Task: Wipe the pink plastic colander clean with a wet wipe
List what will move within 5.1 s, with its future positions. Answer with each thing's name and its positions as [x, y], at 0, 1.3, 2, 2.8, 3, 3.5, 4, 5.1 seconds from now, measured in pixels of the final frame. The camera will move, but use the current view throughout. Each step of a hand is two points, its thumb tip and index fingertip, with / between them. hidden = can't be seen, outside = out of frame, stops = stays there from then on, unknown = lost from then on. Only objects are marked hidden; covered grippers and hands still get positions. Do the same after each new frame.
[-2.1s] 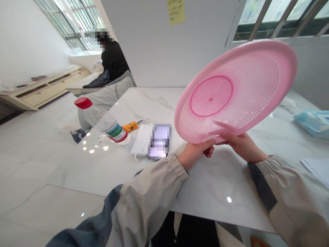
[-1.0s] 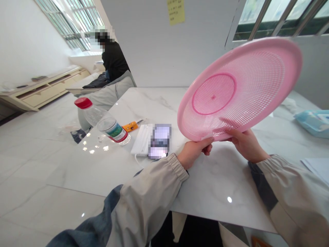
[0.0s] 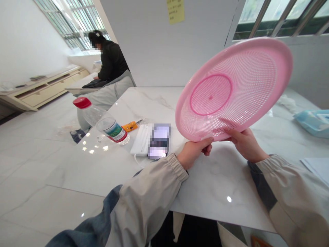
pink plastic colander: [232, 91] [230, 92] [225, 91] [248, 93] [250, 95] [247, 96] [248, 95] [225, 92]
left hand: [216, 137]/[209, 148] [216, 137]/[209, 149] [217, 137]/[210, 148] [211, 133]/[204, 149] [211, 134]/[205, 149] [210, 134]/[209, 151] [212, 136]/[214, 153] [214, 136]/[206, 145]
right hand: [223, 126]/[220, 118] [223, 127]/[220, 118] [223, 127]/[219, 119] [231, 123]/[232, 117] [230, 123]/[230, 117] [230, 123]/[227, 117] [227, 125]/[221, 119] [224, 126]/[220, 123]

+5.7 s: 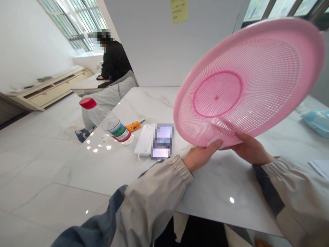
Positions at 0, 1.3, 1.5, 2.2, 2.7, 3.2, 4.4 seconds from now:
pink plastic colander: [243, 85] [229, 93] [221, 95] [228, 94] [233, 88] [257, 94] [260, 112]
white wet wipe: [214, 141] [218, 143] [217, 143] [217, 149] [218, 148] [217, 153] hidden
left hand: [222, 140]/[216, 139] [222, 138]/[216, 146] [222, 138]/[216, 151] [222, 148]/[224, 158] [225, 151]/[225, 160] [223, 142]/[223, 158] [208, 145]/[211, 154]
right hand: [232, 130]/[220, 122] [234, 126]/[233, 138] [235, 124]/[233, 133] [234, 125]/[231, 127] [233, 124]/[226, 122] [234, 124]/[232, 120] unknown

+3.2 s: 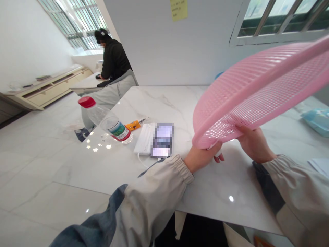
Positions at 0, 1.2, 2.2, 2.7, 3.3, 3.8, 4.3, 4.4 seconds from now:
pink plastic colander: [257, 93] [260, 111] [257, 96] [262, 116] [260, 108] [259, 106] stops
left hand: [223, 141]/[223, 157] [208, 144]/[211, 153] [220, 138]/[220, 155] [211, 147]/[212, 154] [214, 142]/[214, 157] stops

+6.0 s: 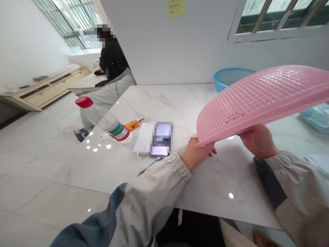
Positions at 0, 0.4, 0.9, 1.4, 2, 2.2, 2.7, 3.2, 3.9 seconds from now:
pink plastic colander: [258, 102] [256, 96] [256, 97] [255, 95] [257, 95] [255, 94] stops
right hand: [238, 121]/[236, 116] [233, 122]/[228, 116] stops

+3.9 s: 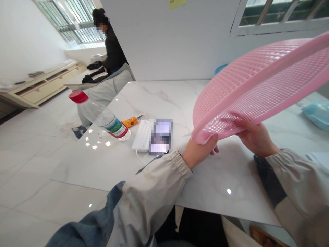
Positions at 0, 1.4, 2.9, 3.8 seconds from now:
pink plastic colander: [256, 86] [255, 85] [255, 77] [261, 88]
white wet wipe: [206, 138] [206, 138] [216, 145] [217, 146]
left hand: [218, 134]/[217, 151] [219, 134]/[217, 151] [222, 133]/[221, 149] [223, 145]/[223, 152]
right hand: [234, 118]/[230, 112] [233, 118]/[229, 112] [228, 121]/[221, 119] [238, 113]/[231, 111]

